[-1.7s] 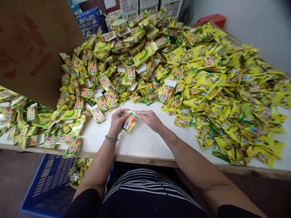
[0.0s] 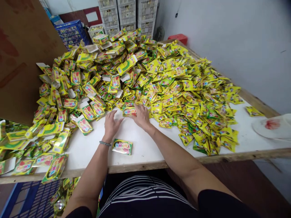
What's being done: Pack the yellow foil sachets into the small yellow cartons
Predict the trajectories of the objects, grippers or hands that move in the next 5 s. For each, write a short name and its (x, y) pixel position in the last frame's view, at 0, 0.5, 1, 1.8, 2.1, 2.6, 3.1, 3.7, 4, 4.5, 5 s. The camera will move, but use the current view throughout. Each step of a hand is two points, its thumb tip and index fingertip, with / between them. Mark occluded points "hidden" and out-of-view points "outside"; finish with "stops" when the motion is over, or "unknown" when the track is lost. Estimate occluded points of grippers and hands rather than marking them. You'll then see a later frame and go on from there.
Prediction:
small yellow carton: (130, 111) (121, 124) (119, 124) (120, 127) (120, 127) (116, 126) (117, 128) (120, 126) stops
yellow foil sachet: hidden (140, 106) (127, 115) (127, 119) (126, 119) (121, 117) hidden hidden hidden hidden hidden
green and yellow foil sachet: hidden hidden hidden (126, 110) (126, 110) (130, 110) (127, 120) (126, 117) hidden hidden hidden
left hand: (123, 118)/(118, 111) (123, 122)/(119, 119) (122, 119)/(118, 118) (122, 121)/(119, 120) (122, 122)/(120, 120) (119, 120)/(115, 118) (120, 123)/(118, 119) (121, 121)/(119, 118) (123, 122)/(121, 118) (121, 119)/(117, 114) (121, 121)/(119, 114)
right hand: (131, 115)/(133, 103) (137, 108)/(139, 101) (128, 112)/(131, 111) (128, 120)/(128, 118) (129, 113)/(128, 111) (129, 112)/(133, 112) (128, 122)/(127, 118) (127, 115)/(126, 112) (125, 119)/(123, 116) (125, 115)/(125, 109) (124, 119)/(124, 121)

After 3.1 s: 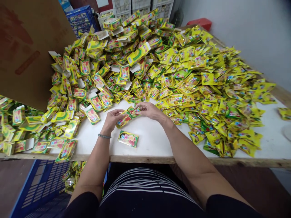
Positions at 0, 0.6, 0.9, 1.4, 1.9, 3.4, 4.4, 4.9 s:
small yellow carton: (124, 120) (127, 118) (127, 119) (127, 117) (127, 118) (126, 123) (125, 142) (125, 142)
green and yellow foil sachet: hidden hidden (139, 103) (139, 103) (139, 103) (139, 103) (130, 118) (126, 115)
right hand: (135, 114)/(134, 110) (134, 108)/(134, 104) (132, 111)/(131, 108) (132, 107)/(133, 101) (131, 111)/(131, 113) (129, 114)/(124, 111) (132, 110)/(129, 107) (143, 105)/(141, 100)

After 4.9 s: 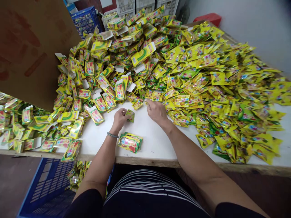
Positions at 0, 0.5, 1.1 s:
green and yellow foil sachet: (130, 116) (134, 118) (137, 117)
yellow foil sachet: (148, 102) (137, 110) (139, 110)
left hand: (133, 114)/(127, 113) (132, 109)/(132, 113) (129, 106)/(125, 106)
right hand: (147, 106)/(145, 101) (137, 113)/(137, 113) (134, 115)/(136, 114)

